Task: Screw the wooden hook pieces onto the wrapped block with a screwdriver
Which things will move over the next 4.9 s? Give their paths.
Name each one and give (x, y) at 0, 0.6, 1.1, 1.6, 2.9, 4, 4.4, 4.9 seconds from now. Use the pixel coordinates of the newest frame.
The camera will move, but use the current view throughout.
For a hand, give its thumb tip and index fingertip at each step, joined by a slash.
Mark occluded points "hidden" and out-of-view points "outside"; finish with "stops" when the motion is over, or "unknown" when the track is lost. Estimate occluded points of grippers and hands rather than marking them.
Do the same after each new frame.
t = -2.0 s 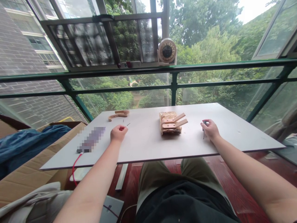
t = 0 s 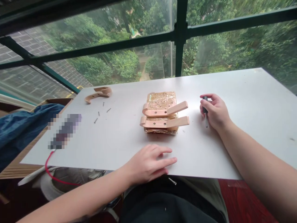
metal screw: (173, 181) hidden hidden hidden (163, 109) hidden hidden hidden
left hand: (167, 171)/(176, 163) (163, 178)/(172, 178) (185, 171)/(190, 167) (178, 178)/(179, 172) (162, 110)/(163, 110) (161, 111)/(158, 113) stops

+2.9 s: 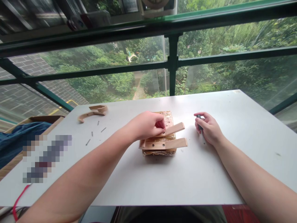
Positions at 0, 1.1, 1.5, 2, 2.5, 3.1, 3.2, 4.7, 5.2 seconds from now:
small black-handled screwdriver: (201, 127) (200, 130) (200, 129) (200, 130) (199, 130) (200, 131) (200, 130) (158, 105) (158, 113)
metal screw: (164, 132) hidden hidden hidden hidden (166, 137) (166, 136) (146, 128) (156, 128)
left hand: (162, 131)/(162, 131) (161, 131)/(157, 134) (161, 131)/(159, 133) (162, 131)/(159, 134) (162, 132)/(159, 135) (162, 133)/(164, 132) (162, 133)/(165, 132) (147, 137)/(149, 132) (150, 139)/(148, 133)
right hand: (196, 118)/(195, 116) (195, 120)/(194, 117) (196, 119)/(194, 117) (195, 119)/(194, 117) (194, 120)/(193, 117) (196, 120)/(194, 118) (196, 120)/(194, 118) (161, 112)/(150, 100) (161, 117)/(151, 110)

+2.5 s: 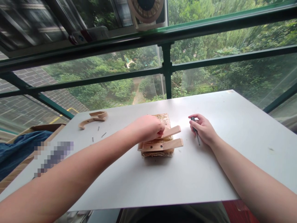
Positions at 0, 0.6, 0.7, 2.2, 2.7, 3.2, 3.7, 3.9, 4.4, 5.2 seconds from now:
small black-handled screwdriver: (195, 130) (196, 131) (196, 131) (151, 109) (153, 116) (154, 118) (153, 120) (155, 120) (154, 121) (154, 118)
metal screw: hidden (162, 138) (162, 138) (142, 130) (152, 130) (153, 132) stops
left hand: (159, 134)/(157, 137) (159, 135)/(162, 134) (159, 135)/(162, 133) (145, 140)/(147, 135) (148, 141)/(147, 136) stops
right hand: (190, 121)/(189, 118) (191, 121)/(190, 119) (191, 121)/(190, 119) (154, 115)/(144, 105) (156, 119)/(147, 114) (157, 120)/(147, 114) (153, 121)/(145, 117) (154, 123)/(150, 121) (154, 121)/(147, 121) (156, 119)/(150, 115)

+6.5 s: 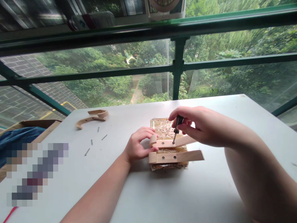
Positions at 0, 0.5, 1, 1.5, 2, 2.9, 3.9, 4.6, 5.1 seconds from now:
right hand: (181, 126)/(172, 123) (176, 125)/(178, 127) (184, 126)/(174, 126) (173, 124)/(180, 126) (181, 126)/(173, 125) (183, 131)/(172, 129) (182, 133)/(170, 132) (173, 129)/(178, 128) (185, 130)/(173, 130)

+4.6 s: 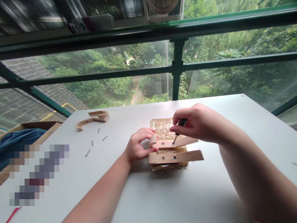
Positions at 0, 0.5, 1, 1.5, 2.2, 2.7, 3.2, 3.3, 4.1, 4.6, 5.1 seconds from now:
right hand: (173, 129)/(178, 128) (185, 130)/(172, 130) (178, 130)/(175, 125) (174, 132)/(179, 127) (181, 131)/(167, 127) (179, 131)/(172, 128) (174, 134)/(179, 127) (174, 133)/(176, 126) (184, 133)/(171, 134) (177, 132)/(174, 130) (174, 135)/(179, 130)

